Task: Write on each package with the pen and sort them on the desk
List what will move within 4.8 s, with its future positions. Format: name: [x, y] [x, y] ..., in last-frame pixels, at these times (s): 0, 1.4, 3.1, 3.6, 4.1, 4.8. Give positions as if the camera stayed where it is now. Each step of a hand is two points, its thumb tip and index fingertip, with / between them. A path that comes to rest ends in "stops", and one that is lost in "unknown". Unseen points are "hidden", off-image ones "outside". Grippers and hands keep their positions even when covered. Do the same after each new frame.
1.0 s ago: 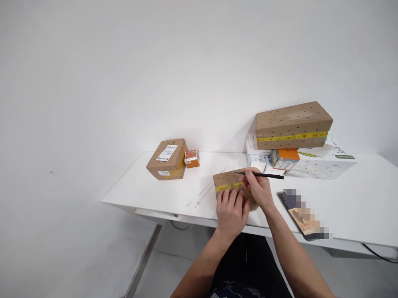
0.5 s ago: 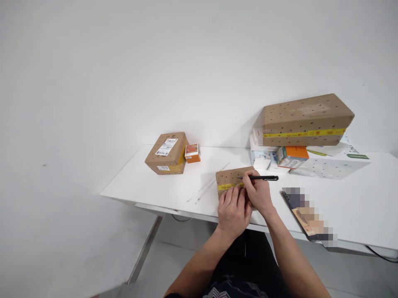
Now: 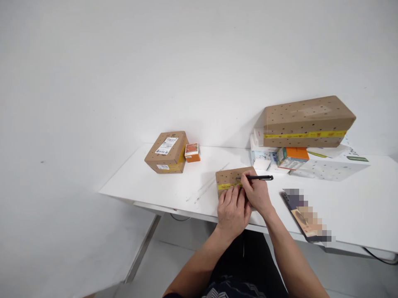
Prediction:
black pen: [257, 177] [267, 200] stops
smartphone: [305, 215] [305, 215] [251, 212] [250, 211] [266, 212] [313, 215]
right hand: [243, 175]/[242, 179] [273, 201]/[267, 189] [256, 195]/[234, 192] [255, 195]/[236, 190] [271, 196]/[247, 193] [300, 208]/[312, 204]

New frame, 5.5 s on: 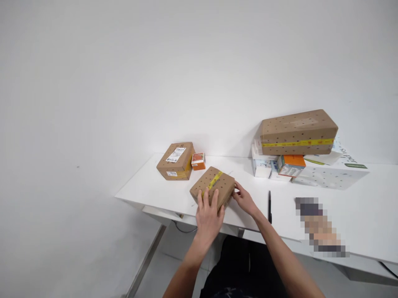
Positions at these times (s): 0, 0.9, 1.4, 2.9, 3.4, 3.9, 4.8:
small dotted cardboard box with yellow tape: [213, 188] [211, 166] [222, 170] [203, 156] stops
small orange and white box: [198, 161] [198, 161] [201, 154] [173, 150] stops
long dotted cardboard box with yellow tape: [297, 133] [297, 133] [297, 133] [297, 133] [293, 132] [241, 180] [241, 194]
left hand: [221, 204]/[217, 189] [223, 183]/[225, 175] [208, 157]/[200, 152] [183, 166]/[179, 161] [263, 137]/[266, 131] unknown
right hand: [233, 191]/[232, 179] [235, 183]/[235, 178] [229, 187]/[236, 173] [249, 162]/[251, 157] [328, 138]/[328, 131] [279, 191]/[279, 176] [263, 214]/[269, 198]

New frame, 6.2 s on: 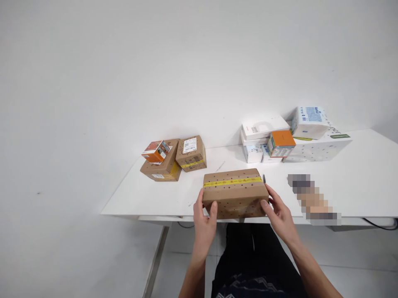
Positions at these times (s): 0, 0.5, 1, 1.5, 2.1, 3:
black pen: [264, 180] [264, 180] [264, 180] [270, 185] [239, 183] [247, 182]
left hand: [213, 203]/[202, 190] [212, 197]/[199, 185] [216, 188]/[207, 177] [242, 194]/[240, 186] stops
right hand: [262, 200]/[264, 184] [264, 193]/[262, 179] [263, 185]/[262, 180] [274, 184]/[269, 181] [240, 176]/[238, 175] [238, 178]/[238, 180]

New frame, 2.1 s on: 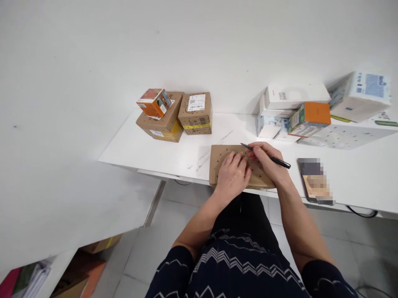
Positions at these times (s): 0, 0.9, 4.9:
smartphone: [315, 180] [315, 180] [347, 191]
left hand: [249, 167]/[248, 158] [248, 167]/[250, 156] [250, 189]/[250, 163]
right hand: [255, 148]/[251, 147] [250, 150]/[248, 153] [351, 185]/[348, 175]

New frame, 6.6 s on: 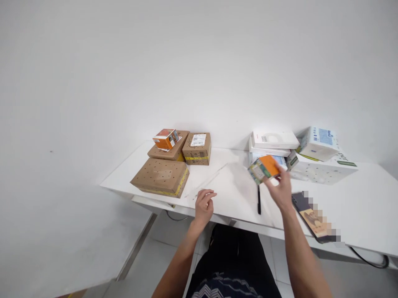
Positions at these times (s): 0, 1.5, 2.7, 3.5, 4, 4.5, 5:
black pen: [259, 199] [259, 199] [259, 199] [260, 191] [257, 191] [248, 197] [249, 195]
small orange box with teal printed side: [264, 169] [233, 192] [234, 190] [232, 193] stops
left hand: [208, 199]/[217, 194] [222, 195]/[224, 187] [223, 201]/[222, 189] [236, 204]/[240, 199] [235, 203]/[239, 197] stops
right hand: [264, 178]/[275, 164] [242, 206]/[242, 192] [244, 208]/[245, 193] [258, 198]/[258, 189] [255, 194]/[256, 188] [238, 190]/[238, 188] [238, 188]/[238, 191]

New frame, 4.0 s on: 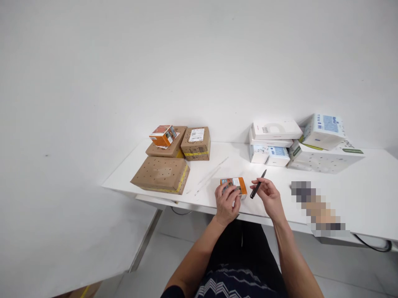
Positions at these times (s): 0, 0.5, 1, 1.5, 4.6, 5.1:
black pen: [258, 184] [249, 191] [250, 189] [259, 188] [251, 189] [251, 189]
smartphone: [317, 207] [317, 207] [317, 207] [317, 207] [235, 207] [257, 206]
right hand: [257, 187]/[257, 181] [239, 184]/[239, 182] [239, 182]/[239, 184] [253, 181]/[251, 176] [241, 195]/[224, 190] [264, 195]/[248, 191]

